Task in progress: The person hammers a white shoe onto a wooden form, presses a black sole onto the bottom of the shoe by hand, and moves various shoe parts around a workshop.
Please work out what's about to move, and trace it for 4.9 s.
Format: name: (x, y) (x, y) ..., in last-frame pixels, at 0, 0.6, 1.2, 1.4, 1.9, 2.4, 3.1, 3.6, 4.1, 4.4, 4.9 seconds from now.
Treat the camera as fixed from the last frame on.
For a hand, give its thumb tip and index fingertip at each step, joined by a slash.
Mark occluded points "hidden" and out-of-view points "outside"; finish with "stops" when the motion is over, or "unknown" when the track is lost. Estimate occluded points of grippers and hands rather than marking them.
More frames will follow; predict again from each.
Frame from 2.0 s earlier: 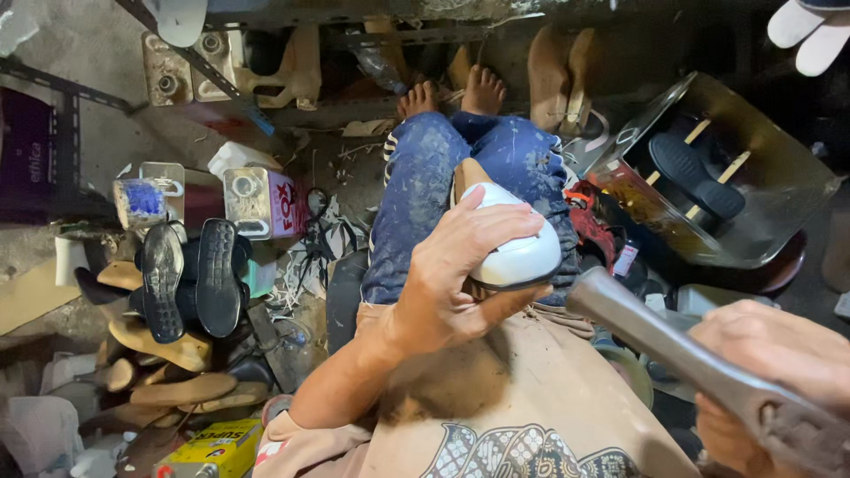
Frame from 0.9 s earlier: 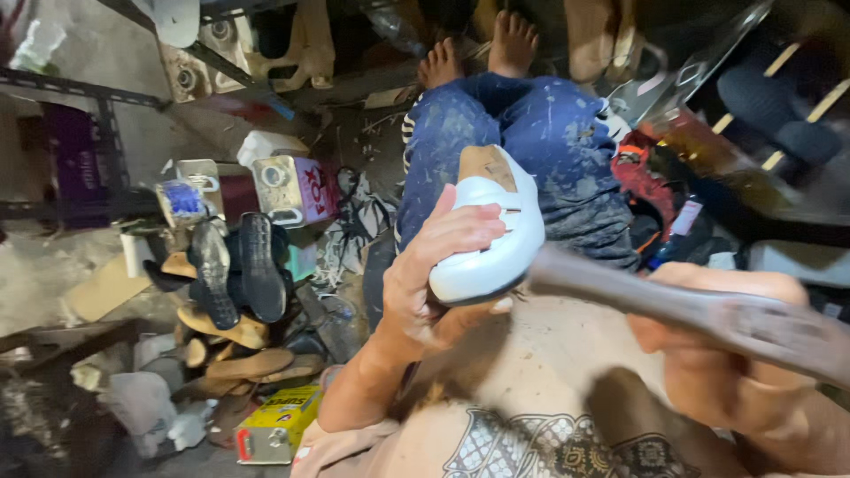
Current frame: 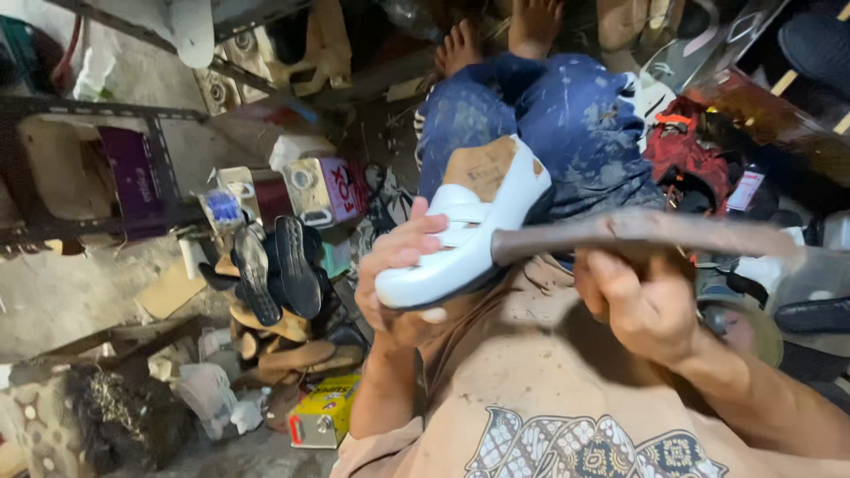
white shoe with black sole on a wooden last: (467, 226) (550, 222) (533, 163) (530, 165) (512, 194) (474, 162) (511, 175) (506, 172) (513, 174) (543, 207) (778, 386)
cobbler's hammer with wooden handle: (640, 252) (809, 208) (822, 129) (799, 108) outside outside stops
left hand: (435, 320)/(411, 263) (530, 288)/(530, 229) (509, 222)/(489, 178) (508, 220)/(486, 177) (466, 260)/(419, 200) (401, 127)/(438, 97) (457, 140)/(514, 120) (457, 148)/(514, 132) (448, 154)/(482, 156) (483, 157)/(529, 165) (594, 333)/(684, 318)
right hand: (614, 252)/(591, 273) (802, 205)/(776, 210) (778, 145)/(756, 156) (752, 129)/(757, 139) outside outside (602, 61)/(600, 54) (614, 54)/(606, 54) (622, 52)/(611, 54) (640, 100)/(621, 78) outside

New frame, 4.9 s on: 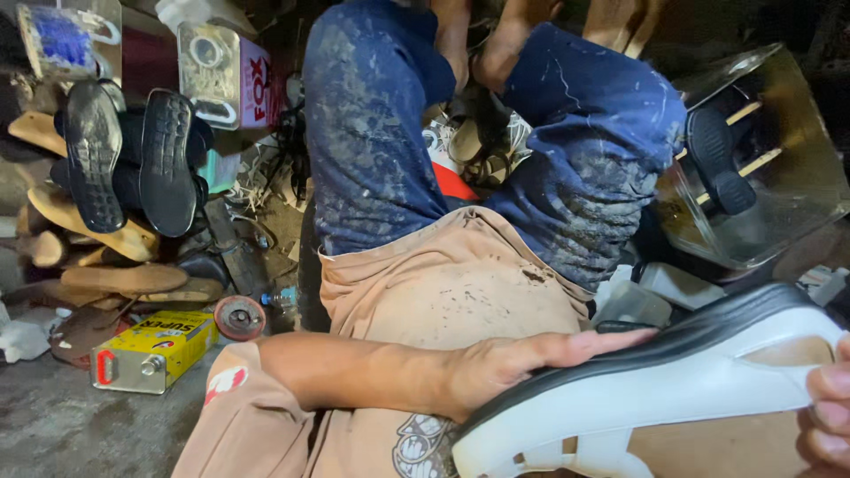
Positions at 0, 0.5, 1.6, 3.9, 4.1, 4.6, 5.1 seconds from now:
white shoe with black sole on a wooden last: (657, 398) (644, 397) (676, 233) (543, 229) (544, 272) (495, 147) (487, 132)
left hand: (590, 343)/(649, 341) (592, 346)/(650, 333) (594, 272)/(666, 160) (425, 207)/(548, 136) (479, 214)/(527, 155) (458, 113)/(516, 115) (450, 105)/(499, 106)
right hand: (846, 338)/(844, 366) outside/(800, 437) (755, 238)/(710, 223) (721, 290)/(608, 232) (708, 181)/(629, 159) (630, 108)/(635, 92) (616, 104)/(611, 108)

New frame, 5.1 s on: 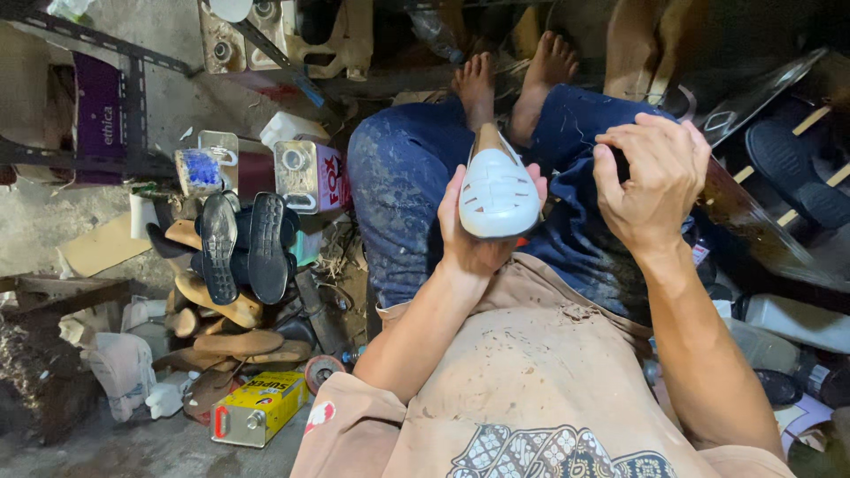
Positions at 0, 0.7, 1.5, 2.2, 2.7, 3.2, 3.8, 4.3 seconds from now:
white shoe with black sole on a wooden last: (497, 189) (555, 206) (554, 214) (550, 215) (552, 225) (554, 222) (547, 253) (540, 248)
cobbler's hammer with wooden handle: hidden hidden (771, 289) (741, 263) (746, 254) (764, 221) (844, 454) (786, 386)
left hand: (462, 173)/(503, 167) (589, 244)/(576, 184) (608, 235)/(603, 190) (603, 242)/(593, 195) (592, 258)/(591, 211) (601, 257)/(591, 210) (574, 326)/(567, 270) (564, 321)/(554, 265)
right hand: (602, 149)/(600, 152) outside (716, 328)/(693, 339) (674, 331)/(701, 293) (698, 301)/(692, 309) (704, 269)/(674, 295) (766, 409)/(745, 458) (717, 374)/(700, 366)

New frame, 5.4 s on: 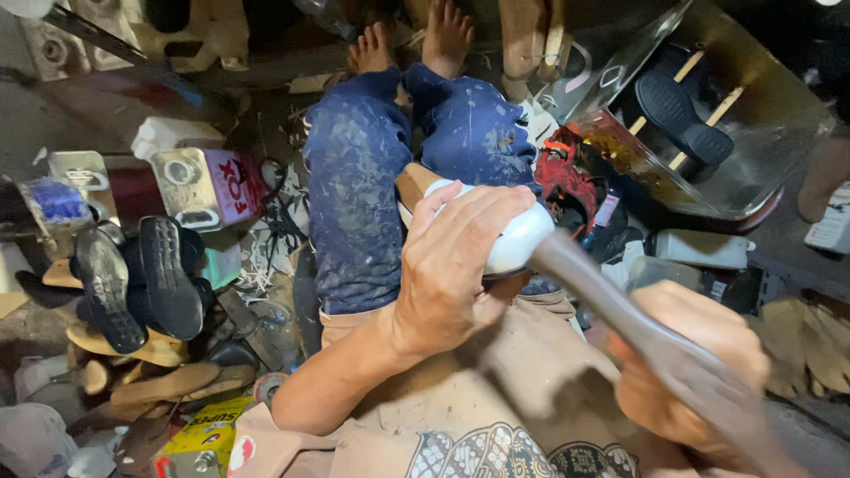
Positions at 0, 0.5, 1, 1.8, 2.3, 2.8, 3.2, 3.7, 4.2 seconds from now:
white shoe with black sole on a wooden last: (478, 223) (473, 226) (471, 229) (393, 361) (332, 304) hidden hidden hidden hidden
cobbler's hammer with wooden handle: (677, 361) (680, 324) (673, 287) outside outside stops
left hand: (527, 259)/(525, 210) (525, 257)/(511, 214) (522, 268)/(504, 221) (310, 463)/(364, 320) (199, 308)/(279, 271) (313, 229)/(348, 151) (348, 247)/(364, 209) (333, 252)/(343, 223) (199, 324)/(198, 309)
right hand: (663, 371)/(626, 362) (649, 319)/(616, 307) (660, 290)/(602, 299) outside (435, 180)/(410, 174) unknown

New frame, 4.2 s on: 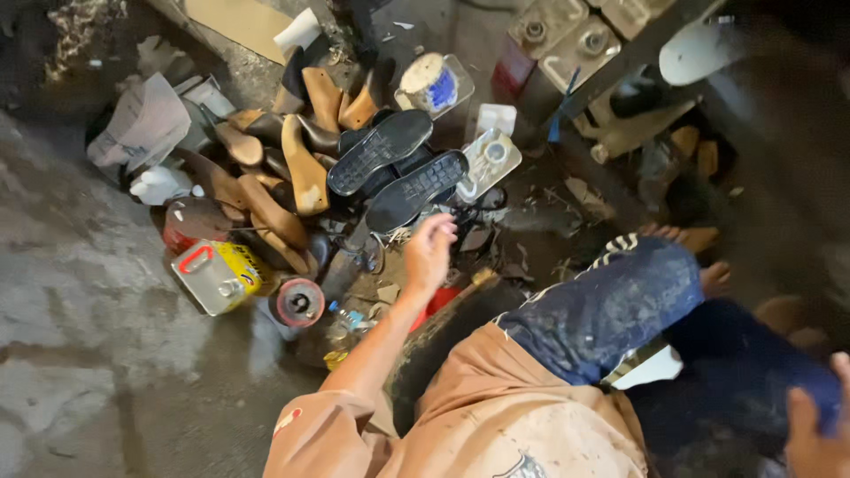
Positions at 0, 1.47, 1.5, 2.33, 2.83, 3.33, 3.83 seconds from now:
black rubber sole: hidden outside outside outside (543, 421) (508, 322) (541, 311)
left hand: (447, 233)/(454, 224) (657, 335)/(646, 274) (657, 335)/(646, 274) outside (556, 338)/(582, 356) (493, 251)/(537, 262) (514, 222)/(570, 233)
right hand: (799, 398)/(839, 365) outside outside outside outside unknown

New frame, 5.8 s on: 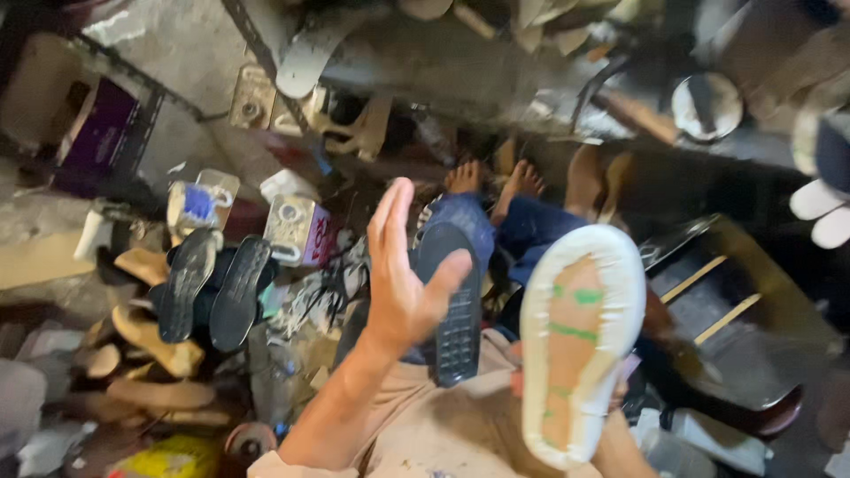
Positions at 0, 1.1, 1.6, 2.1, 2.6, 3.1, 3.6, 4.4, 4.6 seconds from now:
black rubber sole: (452, 303) (427, 257) (433, 260) (430, 259) (430, 257) (432, 259) (432, 261) (541, 367) (544, 369)
white shoe upper on a wooden last: (580, 343) (537, 307) (477, 283) (473, 282) (475, 282) (475, 284) (473, 281) (555, 320) (556, 318)
left hand: (469, 277)/(417, 201) (392, 245)/(414, 188) (469, 296)/(438, 197) (470, 291)/(442, 196) (471, 288)/(440, 194) (471, 288)/(446, 196) (473, 285)/(447, 196) (514, 322)/(487, 277) (551, 362)/(559, 313)
right hand: (621, 361)/(534, 331) (552, 356)/(554, 324) (499, 354)/(518, 293) (497, 346)/(514, 291) (500, 347)/(514, 289) (499, 349)/(515, 290) (497, 341)/(507, 281) (527, 258)/(532, 281) (527, 228)/(522, 278)

